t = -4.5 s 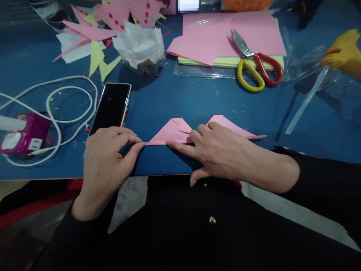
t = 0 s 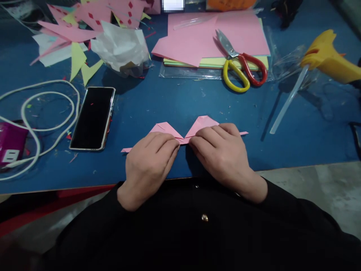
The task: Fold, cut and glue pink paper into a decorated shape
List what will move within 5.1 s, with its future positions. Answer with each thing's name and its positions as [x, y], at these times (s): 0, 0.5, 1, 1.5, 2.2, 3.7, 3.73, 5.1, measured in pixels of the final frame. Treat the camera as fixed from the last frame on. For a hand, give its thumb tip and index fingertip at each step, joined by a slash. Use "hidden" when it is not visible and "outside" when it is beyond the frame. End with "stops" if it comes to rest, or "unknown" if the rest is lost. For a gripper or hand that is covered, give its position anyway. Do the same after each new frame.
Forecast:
left hand: [177, 147]/[179, 144] [177, 140]/[178, 141] [175, 137]/[172, 143] [180, 143]/[185, 140] [198, 170]/[191, 141] [202, 171]/[193, 140] [202, 170]/[192, 140] [169, 138]/[165, 144]
right hand: [194, 140]/[192, 143] [190, 137]/[189, 140] [191, 136]/[190, 139] [192, 135]/[191, 138] [206, 133]/[202, 134] [216, 155]/[211, 138] [207, 162]/[203, 142] [175, 180]/[177, 142]

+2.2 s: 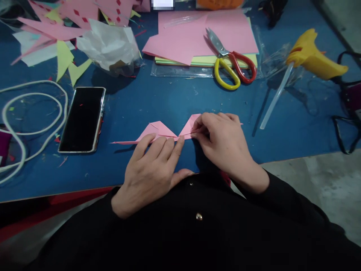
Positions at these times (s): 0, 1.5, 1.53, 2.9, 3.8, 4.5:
left hand: [193, 168]/[185, 139] [196, 168]/[186, 138] [196, 168]/[186, 139] [162, 137]/[159, 144] [123, 145]/[122, 151] [142, 145]/[143, 149]
right hand: [200, 131]/[196, 132] [209, 152]/[204, 136] [201, 160]/[196, 140] [170, 179]/[171, 142] [163, 177]/[162, 142] [172, 154]/[171, 142]

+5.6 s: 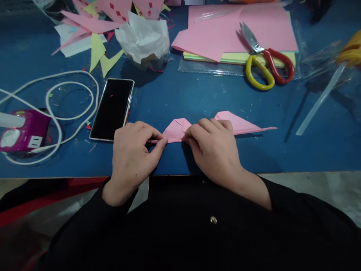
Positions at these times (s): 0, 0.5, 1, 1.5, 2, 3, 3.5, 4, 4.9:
folded pink paper with two peaks: [183, 132] [185, 133] [203, 135] [203, 135] [204, 134] [204, 134] [206, 131] [205, 132] [204, 134]
yellow hot glue gun: [351, 51] [351, 51] [351, 51] [351, 51] [351, 51] [360, 46] [339, 125] [260, 158] [256, 156]
left hand: [165, 137]/[162, 141] [185, 161]/[182, 139] [194, 166]/[188, 139] [190, 164]/[188, 138] [150, 163]/[155, 140] [191, 136]/[190, 140] [192, 141]/[201, 138] stops
right hand: [189, 132]/[187, 138] [190, 139]/[185, 133] [195, 161]/[191, 145] [233, 155]/[239, 134] [245, 152]/[251, 132] [351, 62]/outside [292, 138]/[288, 123] [247, 163]/[249, 160] [242, 160]/[247, 158]

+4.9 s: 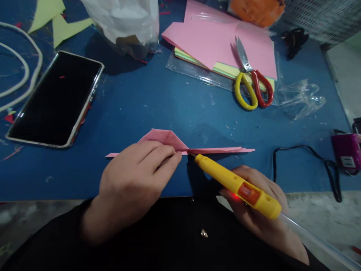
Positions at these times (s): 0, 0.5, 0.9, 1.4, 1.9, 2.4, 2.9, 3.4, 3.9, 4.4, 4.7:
yellow hot glue gun: [239, 187] [241, 188] [243, 188] [252, 190] [289, 183] [285, 182] [285, 181] [285, 181] [286, 180] [320, 199] [330, 213]
left hand: [172, 159]/[180, 155] [170, 161]/[181, 157] [171, 161]/[181, 156] [169, 160]/[182, 154] [165, 161]/[182, 153] [170, 165]/[180, 153] [171, 168]/[178, 154] [170, 167]/[178, 152] [170, 168]/[176, 152] [172, 162]/[180, 151] [171, 160]/[181, 153]
right hand: [223, 187]/[228, 184] [223, 187]/[229, 184] [227, 186]/[232, 186] [233, 186]/[238, 186] [265, 183]/[267, 182] [266, 182]/[267, 184] [265, 182]/[267, 184] [266, 182]/[267, 184] [267, 181]/[268, 183] [283, 196]/[280, 188] [281, 204]/[273, 194]

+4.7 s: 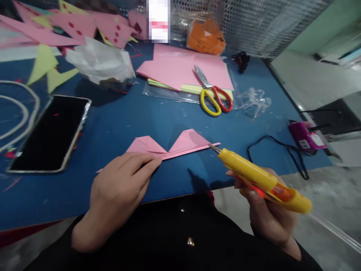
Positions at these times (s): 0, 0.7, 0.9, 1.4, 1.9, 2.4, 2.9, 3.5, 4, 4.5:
folded pink paper with two peaks: [168, 154] [161, 157] [159, 158] [157, 159] [157, 159] [158, 160] [158, 159] [156, 152] [160, 145] [159, 146]
yellow hot glue gun: [264, 183] [173, 189] [165, 190] [162, 194] [159, 195] [161, 194] [165, 192] [185, 188] [272, 113] [262, 95]
left hand: [153, 167]/[162, 161] [107, 180]/[118, 176] [107, 181]/[118, 176] [106, 183]/[113, 180] [107, 183]/[114, 181] [107, 183]/[114, 181] [106, 183]/[112, 182] [109, 180]/[113, 181] [102, 173]/[106, 168] [104, 170]/[108, 167]
right hand: [244, 187]/[237, 181] [164, 192]/[166, 185] [157, 195]/[159, 188] [154, 197]/[157, 191] [154, 199]/[156, 196] [154, 197]/[160, 195] [158, 197]/[165, 193] [172, 193]/[175, 186] [253, 127]/[252, 116] [267, 101]/[265, 100]

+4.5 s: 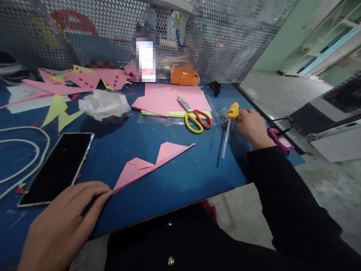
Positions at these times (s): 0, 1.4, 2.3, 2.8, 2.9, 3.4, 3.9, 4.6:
folded pink paper with two peaks: [155, 166] [156, 177] [156, 177] [158, 175] [157, 176] [156, 179] [155, 179] [157, 177]
left hand: [107, 194]/[110, 191] [156, 208]/[154, 186] [167, 213]/[164, 183] [165, 210]/[163, 181] [166, 210]/[163, 181] [154, 221]/[137, 188] [153, 224]/[137, 190] [165, 217]/[157, 184]
right hand: [240, 117]/[239, 116] [171, 170]/[170, 175] [179, 186]/[176, 175] [172, 209]/[178, 171] [180, 199]/[188, 166] [185, 200]/[193, 165] [185, 198]/[191, 166] [161, 220]/[163, 180]

